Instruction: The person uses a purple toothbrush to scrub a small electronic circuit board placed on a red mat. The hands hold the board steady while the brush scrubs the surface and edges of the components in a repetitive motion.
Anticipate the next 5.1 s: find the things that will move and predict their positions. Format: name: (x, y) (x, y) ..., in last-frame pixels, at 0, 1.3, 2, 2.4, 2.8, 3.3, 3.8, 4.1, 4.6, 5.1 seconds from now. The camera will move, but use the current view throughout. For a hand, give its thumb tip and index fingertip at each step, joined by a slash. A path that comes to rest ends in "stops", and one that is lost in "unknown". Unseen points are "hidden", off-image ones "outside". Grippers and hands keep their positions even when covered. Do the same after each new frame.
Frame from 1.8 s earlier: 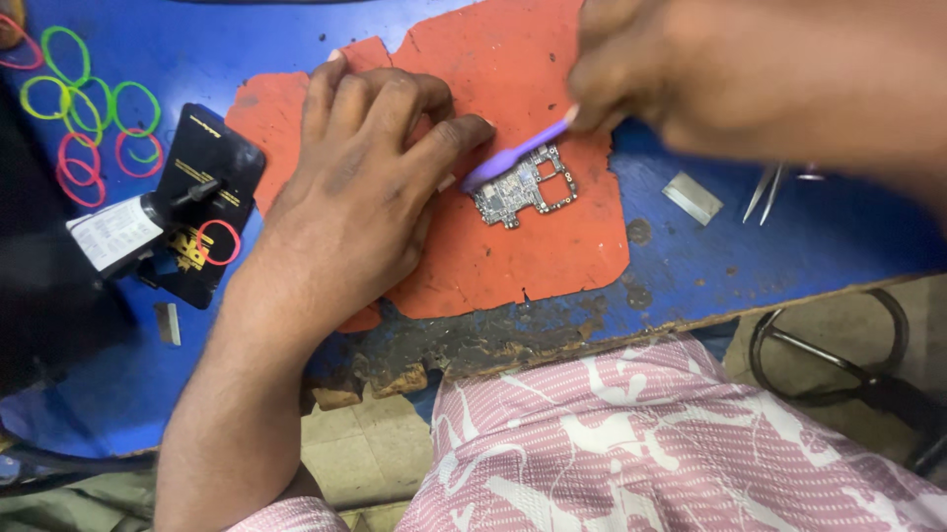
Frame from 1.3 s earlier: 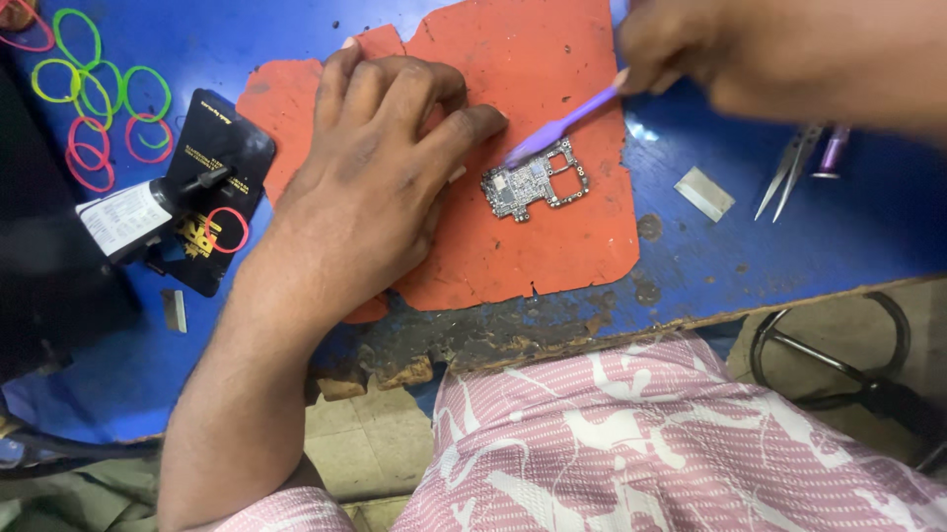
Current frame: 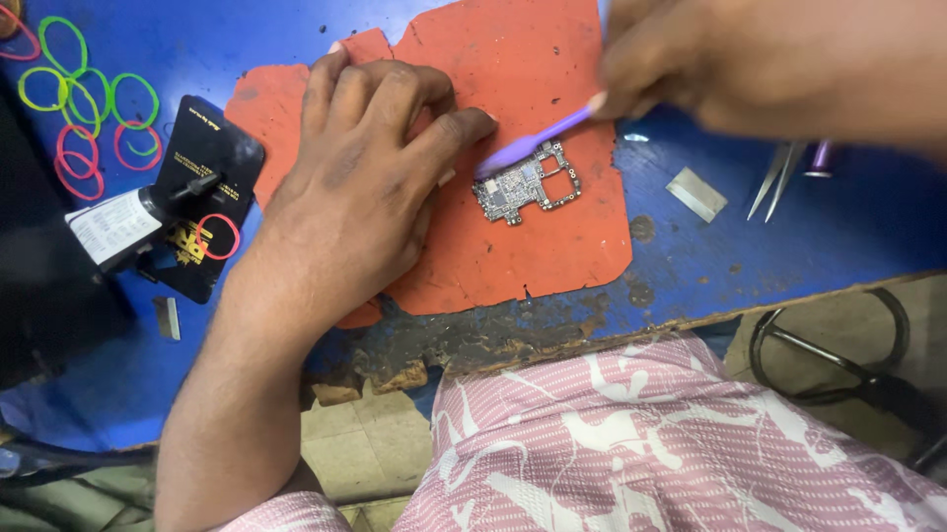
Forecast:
purple toothbrush: (580, 115) (616, 83) (367, 182) (415, 157) (433, 176) (433, 151) (418, 139) (424, 139) (446, 162) (420, 138)
left hand: (434, 172)/(478, 120) (436, 177)/(479, 121) (413, 185)/(434, 165) (384, 152)/(390, 145) (404, 180)/(415, 168) (404, 152)/(410, 147) (396, 148)/(414, 132) (402, 167)/(415, 146) (421, 166)/(436, 151) (413, 151)/(423, 138)
right hand: (677, 89)/(624, 105) (671, 28)/(650, 59) (561, 102)/(565, 83) unknown

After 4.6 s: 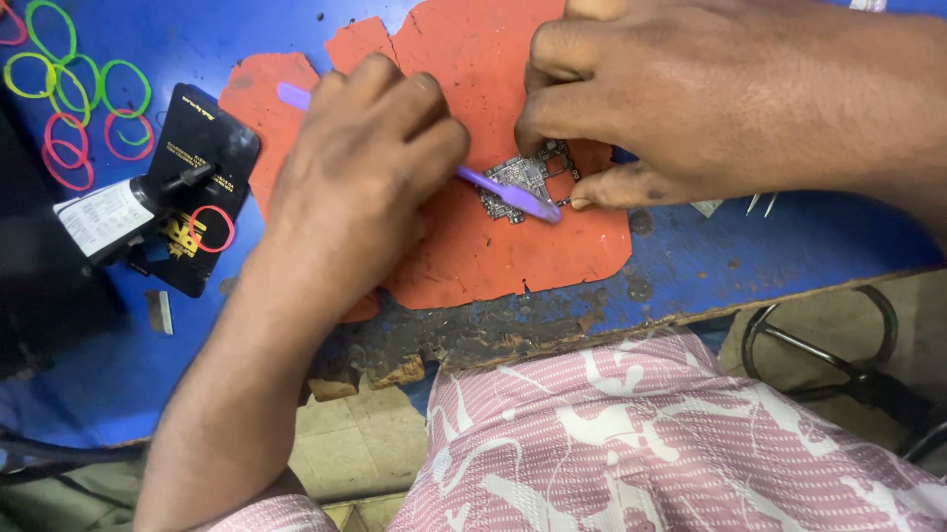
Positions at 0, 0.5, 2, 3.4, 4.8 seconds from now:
purple toothbrush: (441, 163) (415, 138) (419, 139) (447, 166) (430, 146)
left hand: (416, 166)/(432, 152) (408, 151)/(418, 138) (410, 153)/(416, 150) (437, 166)/(442, 159) (413, 157)/(419, 146)
right hand: (591, 211)/(568, 171) (591, 205)/(573, 170) (591, 208)/(569, 165) (574, 205)/(558, 139) (585, 208)/(551, 143)

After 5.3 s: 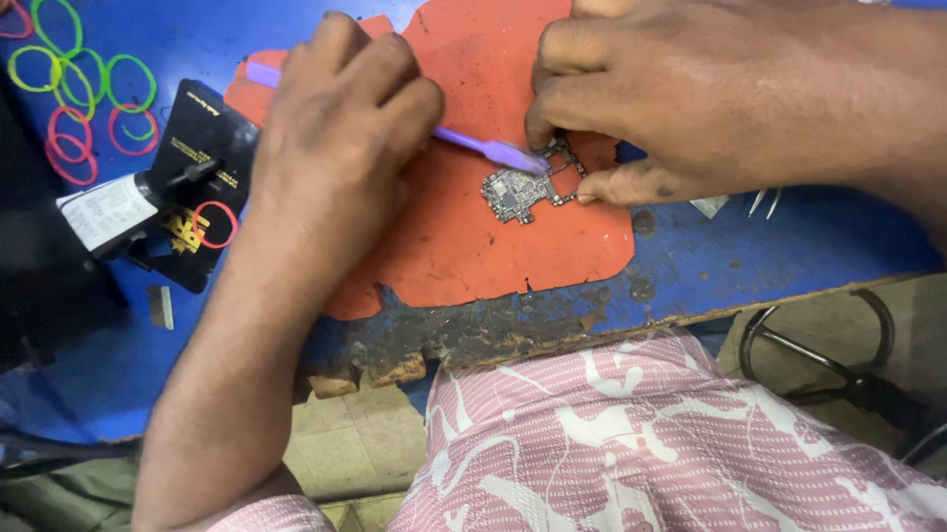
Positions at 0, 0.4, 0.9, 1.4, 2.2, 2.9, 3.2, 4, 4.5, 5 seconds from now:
purple toothbrush: (429, 129) (441, 149) (403, 126) (432, 157) (454, 184) (403, 137) (416, 133) (458, 163) (457, 164) (430, 140)
left hand: (419, 149)/(427, 134) (413, 159)/(427, 141) (387, 142)/(398, 134) (419, 162)/(423, 155) (432, 189)/(445, 175) (400, 154)/(405, 144) (400, 163)/(416, 137) (439, 167)/(439, 157) (441, 163)/(445, 154) (409, 156)/(419, 139)

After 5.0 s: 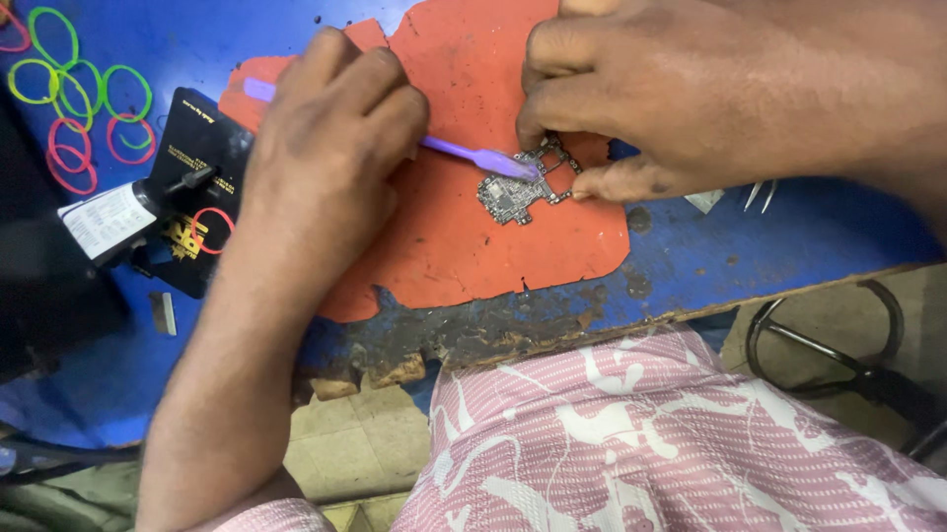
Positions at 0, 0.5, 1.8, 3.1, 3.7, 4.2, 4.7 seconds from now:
purple toothbrush: (419, 140) (434, 154) (417, 138) (434, 146) (421, 142) (429, 138) (456, 171)
left hand: (399, 157)/(408, 140) (424, 163)/(424, 156) (400, 156)/(409, 139) (428, 158)/(429, 151) (411, 154)/(411, 147) (426, 154)/(432, 143) (440, 175)/(439, 166)
right hand: (584, 199)/(557, 148) (581, 207)/(554, 149) (601, 213)/(553, 141) (586, 210)/(558, 137) stops

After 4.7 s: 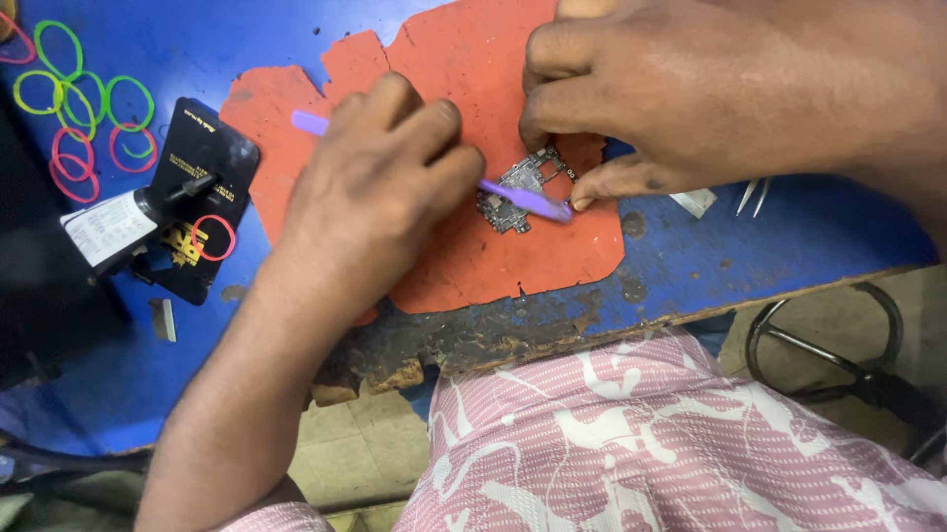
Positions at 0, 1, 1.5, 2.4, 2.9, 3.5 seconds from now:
purple toothbrush: (454, 176) (441, 179) (425, 161) (421, 139) (428, 124) (439, 145)
left hand: (438, 179)/(437, 171) (427, 190)/(436, 175) (414, 169)/(424, 153) (415, 153)/(414, 146) (434, 154)/(426, 143) (450, 170)/(448, 151)

